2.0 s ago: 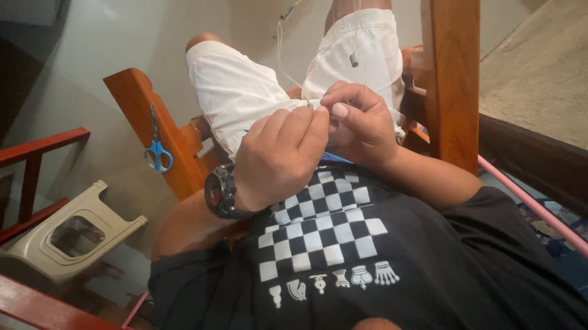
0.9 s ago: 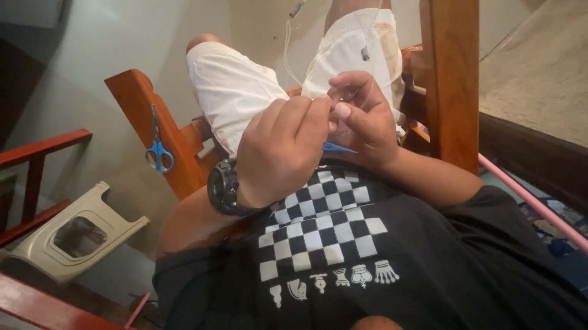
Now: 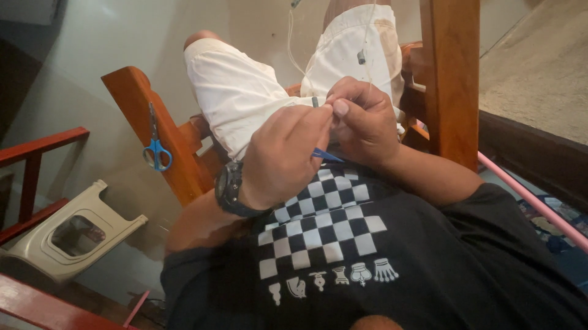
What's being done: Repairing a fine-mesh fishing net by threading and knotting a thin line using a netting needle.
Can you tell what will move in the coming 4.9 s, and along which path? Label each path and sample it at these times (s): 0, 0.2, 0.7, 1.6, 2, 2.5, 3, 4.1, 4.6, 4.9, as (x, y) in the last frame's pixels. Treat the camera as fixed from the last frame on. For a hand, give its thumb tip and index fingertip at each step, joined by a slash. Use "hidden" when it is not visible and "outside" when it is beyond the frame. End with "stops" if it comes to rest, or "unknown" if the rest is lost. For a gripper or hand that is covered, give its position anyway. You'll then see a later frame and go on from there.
blue netting needle: (319, 153) (306, 147) (308, 145) (319, 149) (321, 138) (255, 118) (280, 107) (335, 125) (363, 155) (346, 168)
thin fishing net line with metal sinkers: (315, 101) (315, 98) (316, 95) (311, 95) (312, 94) (313, 96) (313, 101) (315, 92) (319, 87) (314, 100)
left hand: (333, 119)/(331, 115) (331, 125)/(324, 103) (333, 121)/(324, 100) (323, 123)/(317, 120) (322, 119)/(319, 119) (265, 119)/(265, 89) (278, 107)/(290, 102) (327, 134)/(330, 125) (353, 153)/(375, 154) (387, 231)/(408, 227)
right hand: (336, 106)/(330, 103) (337, 103)/(333, 101) (342, 101)/(338, 99) (337, 99)/(328, 92) (331, 91)/(329, 91) (337, 106)/(335, 103) (336, 114)/(336, 111) (338, 131)/(331, 127) (339, 113)/(329, 114) (344, 107)/(342, 110)

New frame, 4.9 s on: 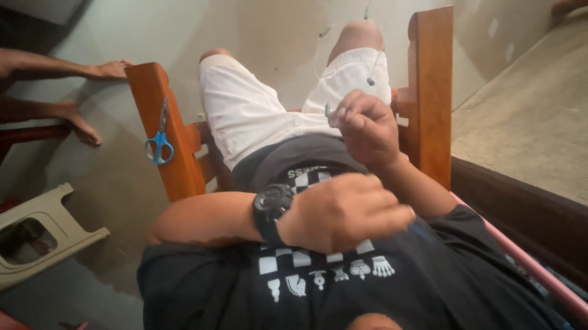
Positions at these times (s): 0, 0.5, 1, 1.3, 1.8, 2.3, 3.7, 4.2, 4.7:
blue netting needle: (354, 164) (330, 181) (317, 166) (324, 166) (257, 120) (161, 157) (48, 279) (328, 138) (300, 123)
left hand: (389, 217)/(406, 216) (337, 170)/(329, 148) (321, 152)/(313, 136) (330, 147)/(324, 122) (247, 110)/(240, 93) (128, 163)/(136, 145) (55, 279)/(62, 276) (347, 134)/(327, 133) (320, 127)/(314, 136)
right hand: (351, 118)/(350, 120) (351, 120)/(348, 121) (351, 121)/(349, 120) (350, 122)/(348, 122) (350, 119)/(348, 122) (348, 117)/(346, 119) (338, 125)/(335, 127) stops

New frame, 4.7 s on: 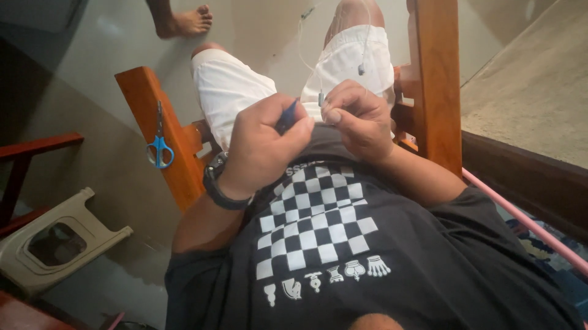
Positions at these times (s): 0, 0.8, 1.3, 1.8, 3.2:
blue netting needle: (287, 117) (276, 135) (69, 255) (16, 287) hidden
left hand: (308, 120)/(302, 130) (306, 136)/(304, 145) (108, 249)/(116, 259) (40, 287)/(69, 272) (193, 207)/(210, 207)
right hand: (330, 114)/(330, 114) (332, 115)/(332, 113) (335, 100)/(331, 103) (331, 105)/(329, 108) (335, 100)/(335, 104)

